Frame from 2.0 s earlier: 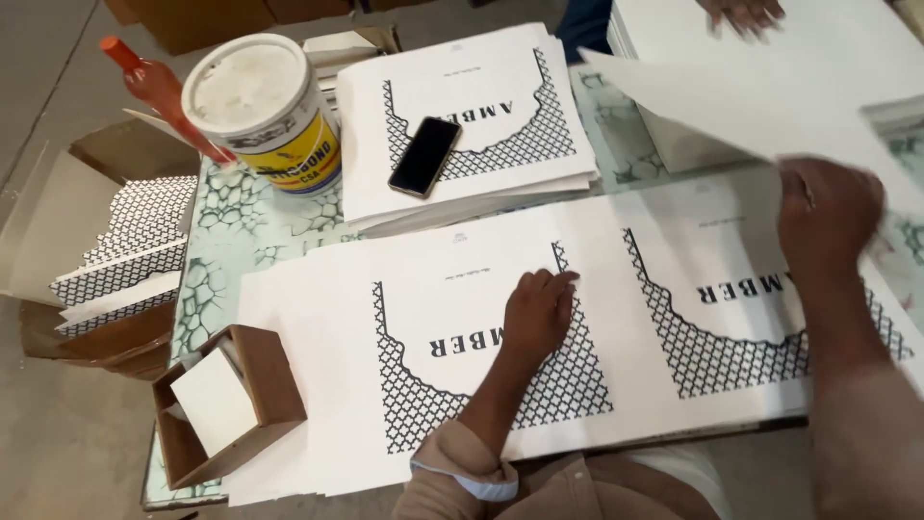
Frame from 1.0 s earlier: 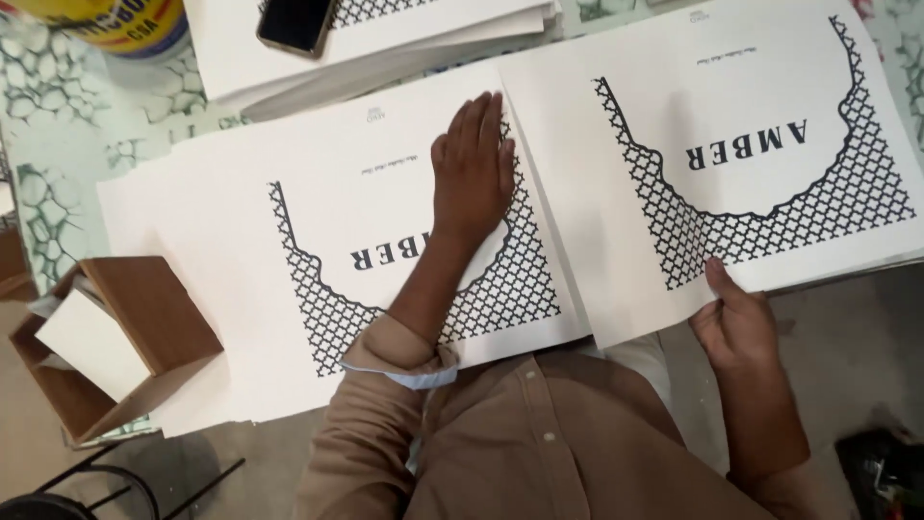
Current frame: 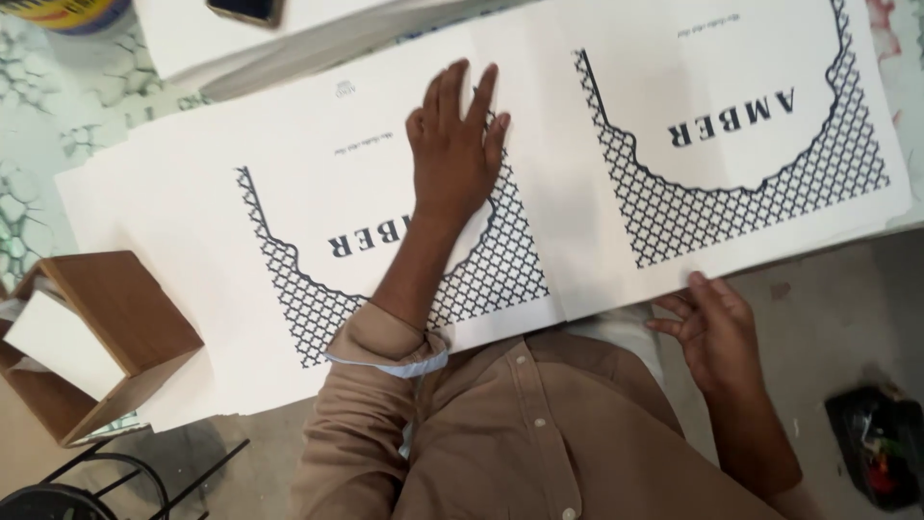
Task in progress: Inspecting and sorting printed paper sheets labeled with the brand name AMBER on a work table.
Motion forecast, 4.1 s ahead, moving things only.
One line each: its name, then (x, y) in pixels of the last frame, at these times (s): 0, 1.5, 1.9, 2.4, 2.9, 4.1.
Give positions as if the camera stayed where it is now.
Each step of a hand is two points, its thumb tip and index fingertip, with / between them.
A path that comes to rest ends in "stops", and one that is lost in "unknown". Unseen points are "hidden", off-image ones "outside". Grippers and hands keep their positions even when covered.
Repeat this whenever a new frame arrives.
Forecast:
white AMBER printed sheet: (715, 127) (710, 145) (712, 139) (710, 138) (715, 139) (747, 127)
white AMBER printed sheet: (318, 22) hidden hidden hidden hidden outside
left hand: (503, 118)/(490, 66) (506, 113)/(486, 79) (507, 119)/(486, 71) (507, 120)/(490, 68) (507, 122)/(489, 70) outside
right hand: (703, 272)/(686, 276) (571, 324)/(568, 300) (571, 322)/(569, 302) (569, 323)/(563, 295) (570, 322)/(564, 295) (568, 313)/(568, 284)

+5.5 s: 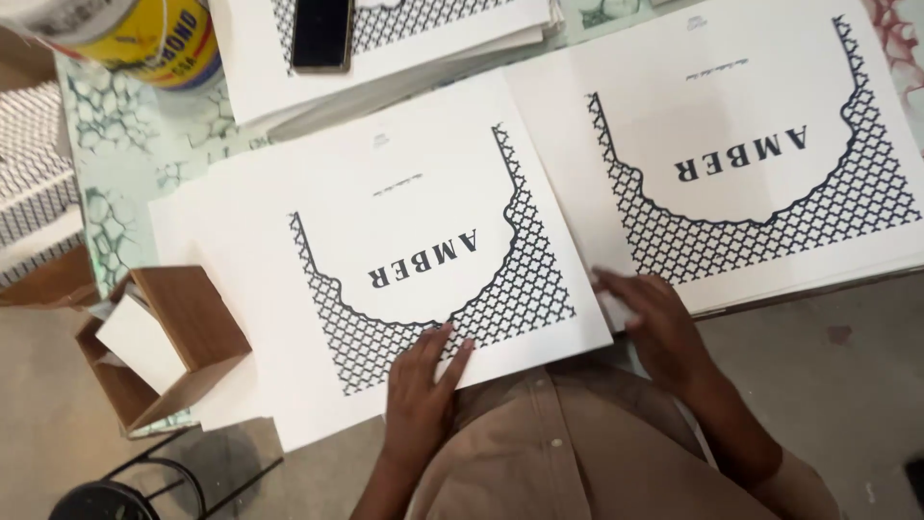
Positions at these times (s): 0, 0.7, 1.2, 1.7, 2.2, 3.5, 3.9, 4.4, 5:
white AMBER printed sheet: (426, 260) (411, 245) stops
black smartphone: (322, 29) (322, 29) outside outside outside stops
left hand: (444, 367)/(469, 340) (432, 278)/(422, 250) (362, 16)/outside (410, 56)/(355, 7) (519, 233)/(513, 194) (509, 201)/(515, 182) (497, 193)/(510, 187) stops
right hand: (602, 322)/(596, 281) (540, 297)/(547, 246) (543, 300)/(552, 251) (540, 291)/(549, 245) (539, 292)/(548, 247) (541, 290)/(546, 249) stops

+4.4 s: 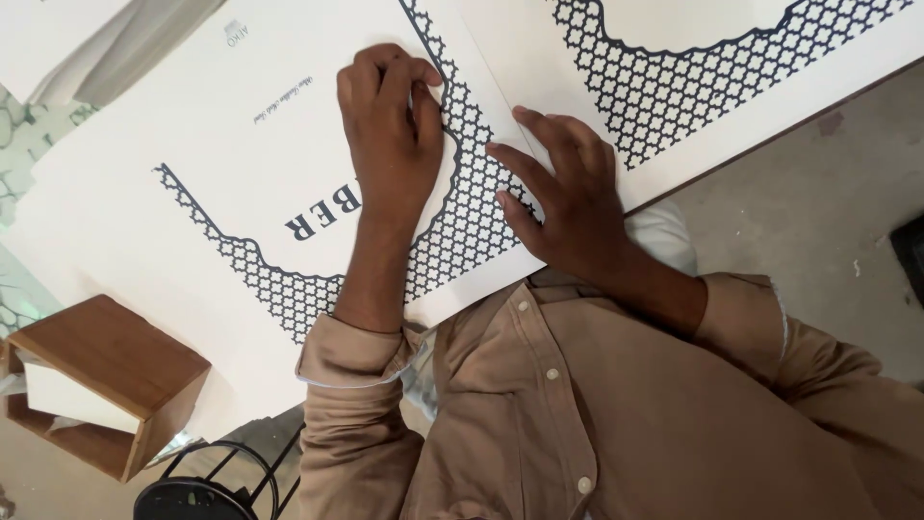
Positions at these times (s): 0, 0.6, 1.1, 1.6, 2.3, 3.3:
left hand: (418, 93)/(433, 81) (425, 87)/(437, 76) (426, 91)/(439, 78) (426, 89)/(436, 77) (422, 85)/(431, 72) (427, 34)/outside
right hand: (505, 196)/(492, 149) (506, 191)/(494, 141) (504, 194)/(495, 143) (504, 192)/(494, 140) outside outside

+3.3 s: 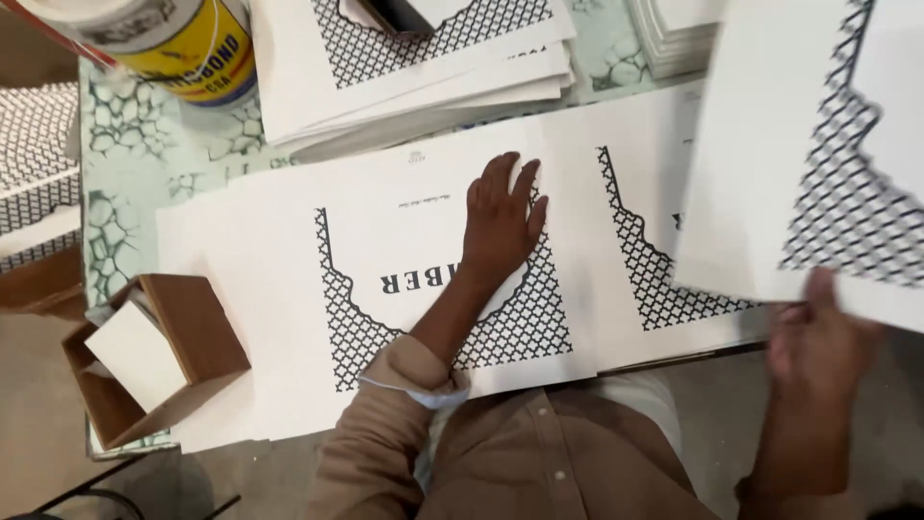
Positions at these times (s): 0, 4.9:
white AMBER printed sheet: (823, 166) (689, 245)
left hand: (543, 201)/(533, 162) (546, 212)/(531, 192)
right hand: (832, 271)/(855, 252) (600, 388)/(593, 377)

